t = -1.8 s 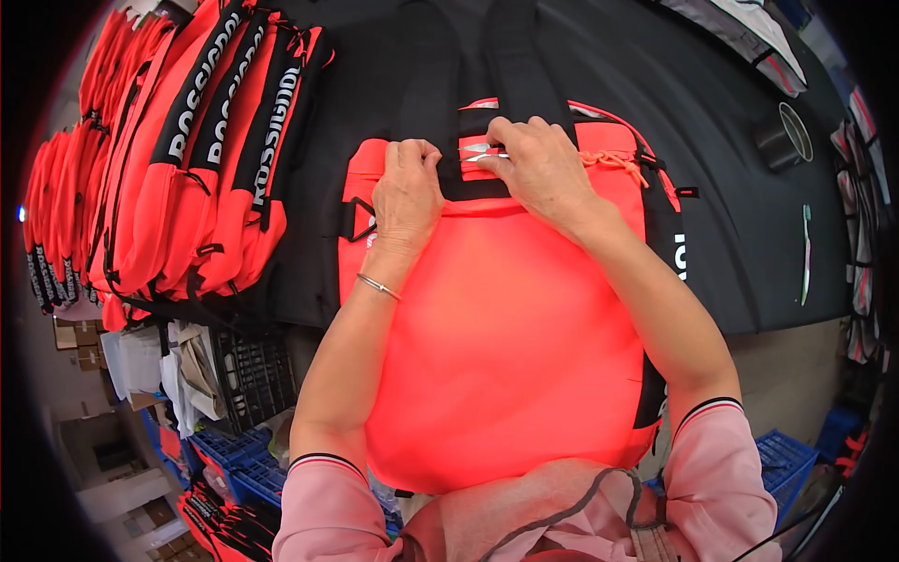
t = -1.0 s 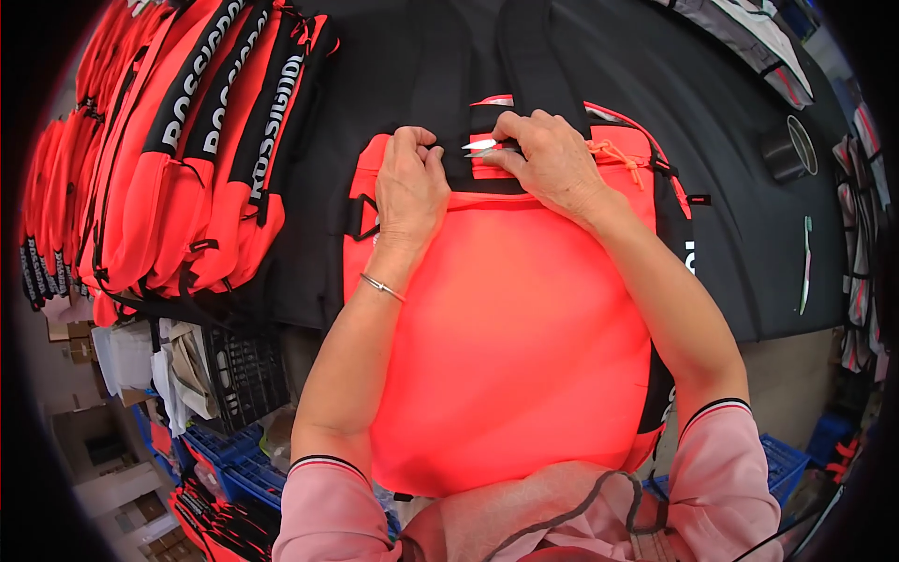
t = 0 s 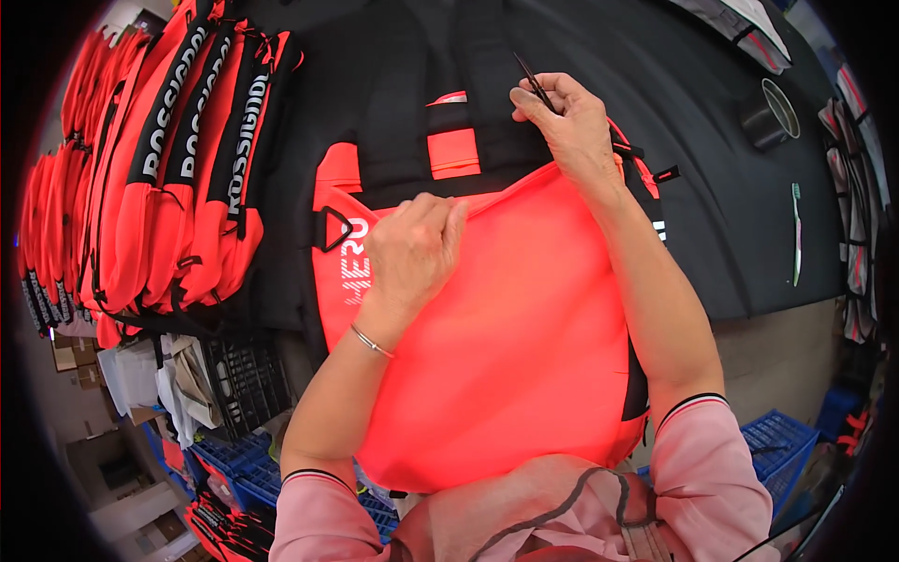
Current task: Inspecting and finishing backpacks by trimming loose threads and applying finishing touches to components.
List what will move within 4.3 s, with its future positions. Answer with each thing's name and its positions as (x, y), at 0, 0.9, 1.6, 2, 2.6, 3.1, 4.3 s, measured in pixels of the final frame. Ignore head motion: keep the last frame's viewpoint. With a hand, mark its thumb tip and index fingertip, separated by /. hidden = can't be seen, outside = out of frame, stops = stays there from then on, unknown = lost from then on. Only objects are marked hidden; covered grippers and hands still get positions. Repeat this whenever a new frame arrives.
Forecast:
metal thread snips: (535, 86) (530, 88) (508, 148) (501, 161) (519, 159) (485, 246) (471, 240)
left hand: (459, 209)/(448, 204) (466, 162)/(460, 157) (466, 167)/(457, 173) (466, 163)/(458, 170) (501, 361)/(503, 335) (372, 208)/(358, 214) (366, 205)/(361, 201)
right hand: (512, 92)/(521, 88) (513, 94)/(518, 96) (510, 159)/(533, 141) (502, 167)/(518, 154) (508, 171)/(511, 145) (494, 249)/(485, 233) (481, 242)/(474, 224)

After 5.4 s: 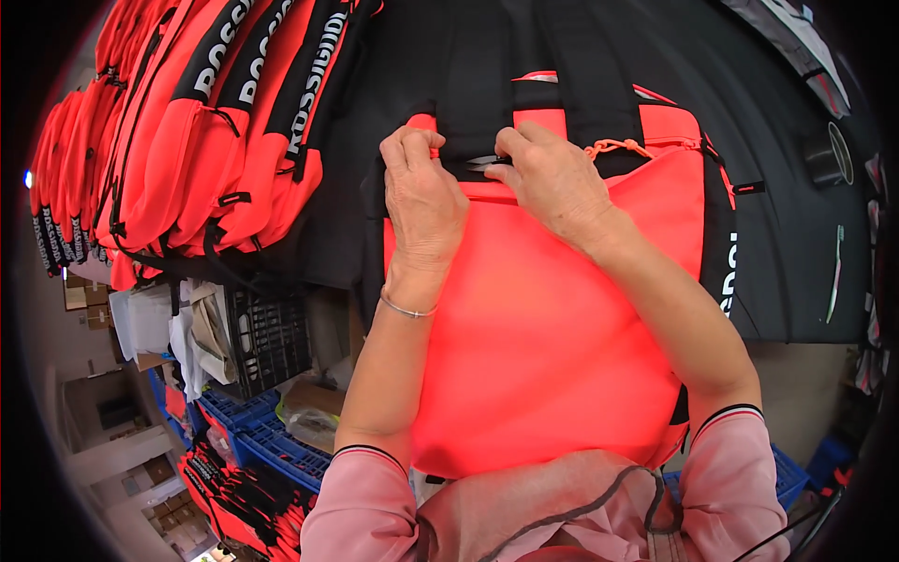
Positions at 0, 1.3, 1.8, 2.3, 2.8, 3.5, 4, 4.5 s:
metal thread snips: (490, 163) (502, 195) (469, 235) (469, 215) (627, 85) (638, 68) (745, 80) (712, 68)
left hand: (434, 163)/(435, 141) (408, 179)/(354, 121) (402, 177)/(368, 128) (399, 171)/(382, 120) (515, 184)/(506, 134) (505, 129)/(497, 106) (581, 221)/(566, 203) (520, 151)/(513, 145)
right hand: (494, 170)/(516, 157) (491, 202)/(492, 182) (479, 260)/(474, 221) (481, 238)/(471, 202) (605, 69)/(597, 77) (610, 64)/(602, 73) (723, 58)/(707, 54) (686, 56)/(675, 61)

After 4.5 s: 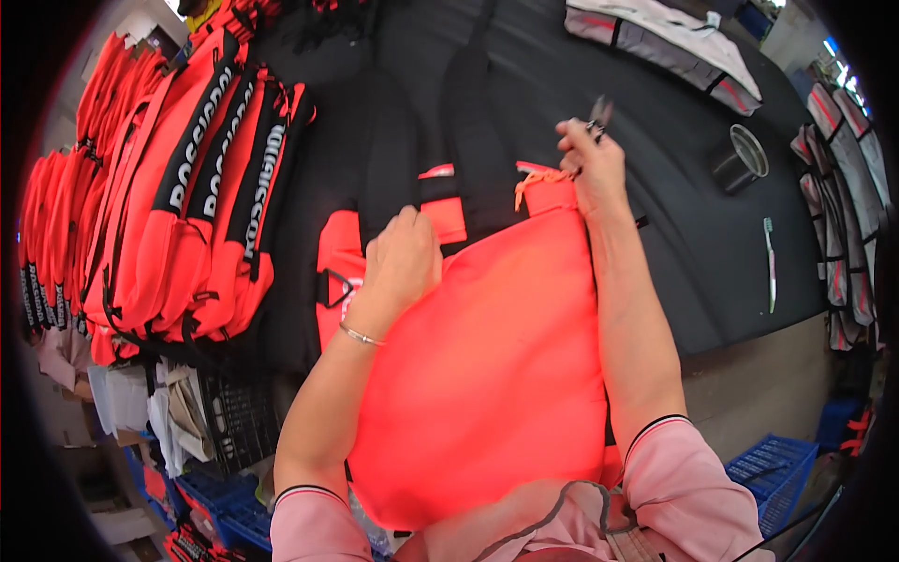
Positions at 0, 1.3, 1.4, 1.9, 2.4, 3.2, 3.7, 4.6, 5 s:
neon red backpack with black straps: (475, 344) (507, 400) (505, 391) (493, 372) (485, 366) (483, 367) (485, 366) (486, 400) (483, 407)
metal thread snips: (597, 122) (629, 349) (604, 346) (587, 392) (563, 427) (561, 430) (561, 429) (548, 449) (564, 444)
left hand: (432, 240)/(425, 236) (561, 418)/(563, 378) (553, 427)/(558, 401) (535, 437)/(532, 421) (537, 437)/(535, 421) (535, 442)/(536, 424) (534, 440)/(533, 423) (501, 518)/(513, 514) (503, 504)/(488, 491)
right hand: (571, 119)/(563, 126) (588, 353)/(593, 353) (566, 369)/(572, 372) (572, 408)/(566, 380) (567, 436)/(574, 418) (566, 435)/(571, 427) (566, 436)/(572, 427) (539, 466)/(553, 461) (535, 457)/(550, 455)

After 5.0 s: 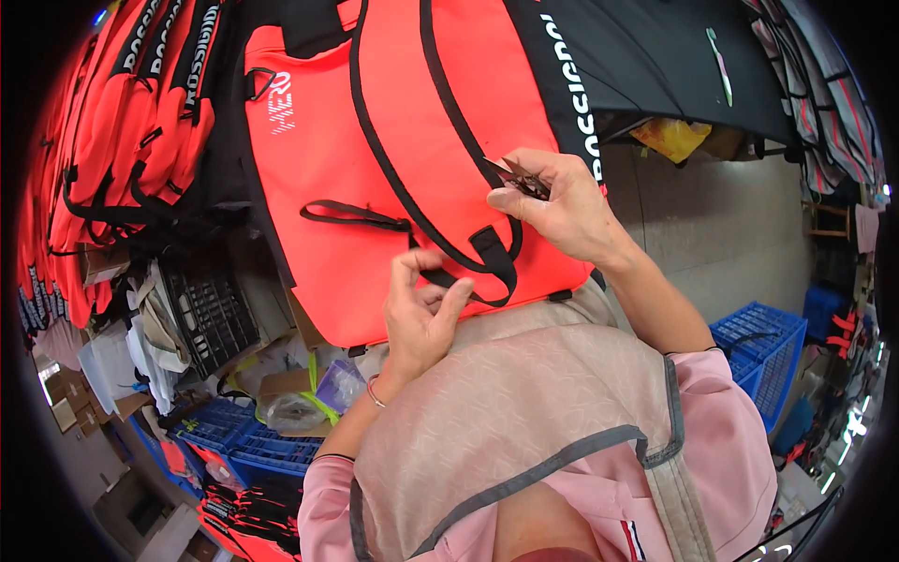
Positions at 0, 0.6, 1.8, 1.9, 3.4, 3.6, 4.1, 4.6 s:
metal thread snips: (520, 178) (511, 157) (550, 238) (550, 238) (553, 232) (552, 231) (550, 232) (561, 211)
left hand: (470, 283)/(450, 272) (464, 253)/(466, 242) (480, 265)/(485, 251) (480, 266)/(486, 251) (476, 257)/(492, 239) (480, 255)/(486, 244) (480, 254)/(488, 240) (496, 258)/(490, 237)
right hand: (490, 198)/(508, 199) (483, 170)/(503, 182) (556, 253)/(566, 231) (556, 253)/(565, 231) (554, 246)/(569, 231) (554, 246)/(569, 231) (552, 242)/(566, 231) (557, 219)/(565, 210)

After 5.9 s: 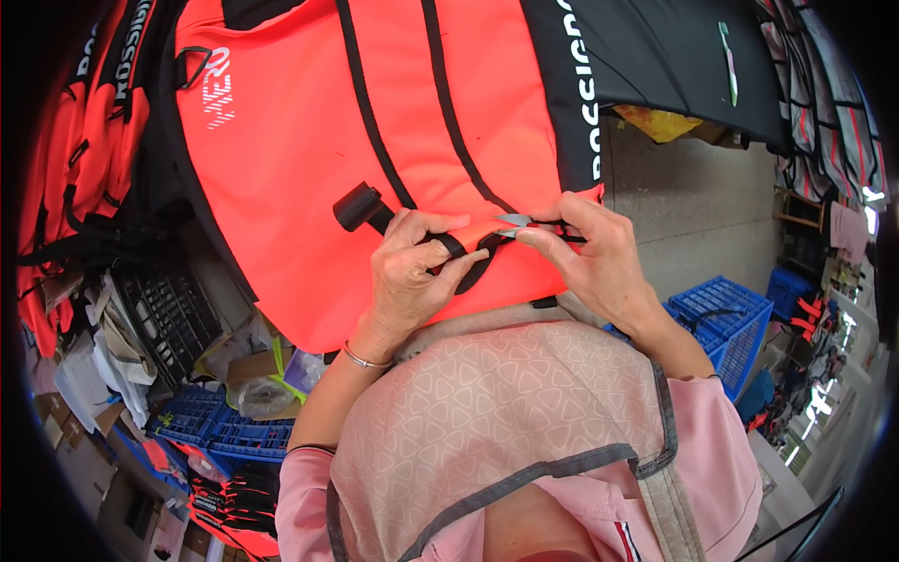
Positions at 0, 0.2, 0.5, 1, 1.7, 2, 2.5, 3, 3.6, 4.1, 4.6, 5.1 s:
neon red backpack with black straps: (389, 148) (388, 138) (392, 128) (402, 122) (405, 127) (402, 126) (396, 124) (405, 126) (409, 126) (410, 126) (416, 117) (384, 130)
metal thread snips: (528, 226) (518, 206) (524, 197) (540, 196) (587, 181) (556, 188) (528, 186) (549, 209) (669, 192) (640, 214) (512, 108) (598, 260)
left hand: (475, 259)/(471, 239) (483, 251)/(465, 239) (482, 237)/(468, 225) (488, 233)/(485, 211) (488, 220)/(484, 201) (489, 219)/(482, 201) (494, 220)/(487, 204) (500, 223)/(491, 212) (507, 224)/(496, 212) (507, 243)/(505, 215) (456, 227)/(484, 225) (328, 140)/(309, 108)
right hand: (525, 235)/(543, 224) (519, 208)/(522, 202) (536, 202)/(533, 196) (543, 192)/(539, 194) (589, 185)/(588, 175) (549, 199)/(570, 187) (536, 198)/(559, 185) (527, 216)/(537, 176) (642, 185)/(658, 169) (624, 207)/(630, 193) (492, 148)/(494, 147) (606, 268)/(580, 269)

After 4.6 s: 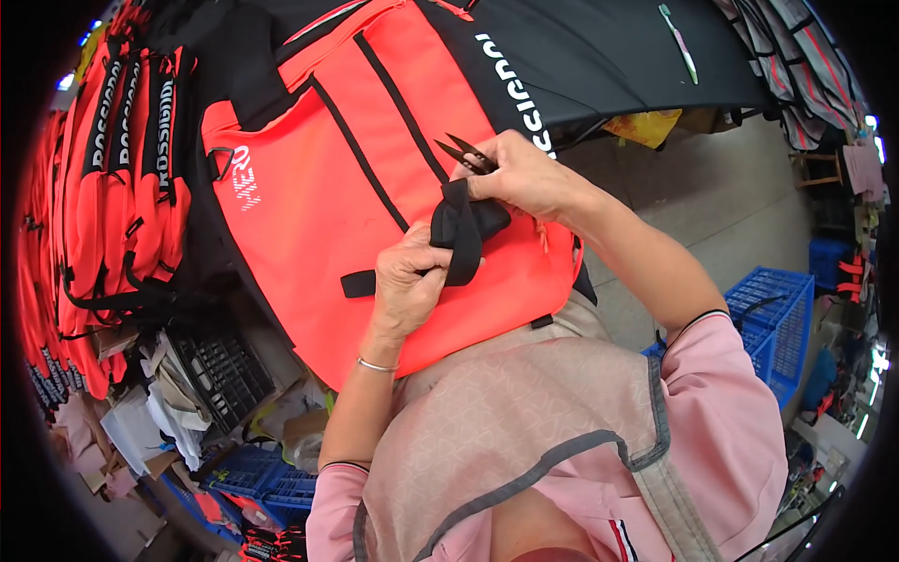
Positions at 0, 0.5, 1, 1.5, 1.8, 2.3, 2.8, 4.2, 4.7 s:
neon red backpack with black straps: (393, 183) (374, 197) (381, 188) (374, 177) (372, 173) (379, 174) (372, 178) (350, 168) (365, 181)
metal thread snips: (466, 156) (576, 269) (331, 35) (350, 69) (353, 59) (315, 96) (332, 38) (383, 91) (399, 131)
left hand: (449, 267)/(469, 260) (334, 212)/(315, 189) (461, 347)/(477, 300) (282, 146)/(278, 126) (296, 155)/(290, 146) (296, 157)/(291, 149) (314, 129)/(297, 123) (370, 173)/(371, 138) (400, 208)/(387, 186)
right hand: (457, 194)/(461, 192) (586, 275)/(559, 281) (295, 57)/(312, 54) (350, 84)/(347, 63) (350, 77)/(352, 51) (328, 98)/(337, 90) (328, 45)/(339, 44) (347, 110)/(371, 111) (404, 124)/(404, 156)

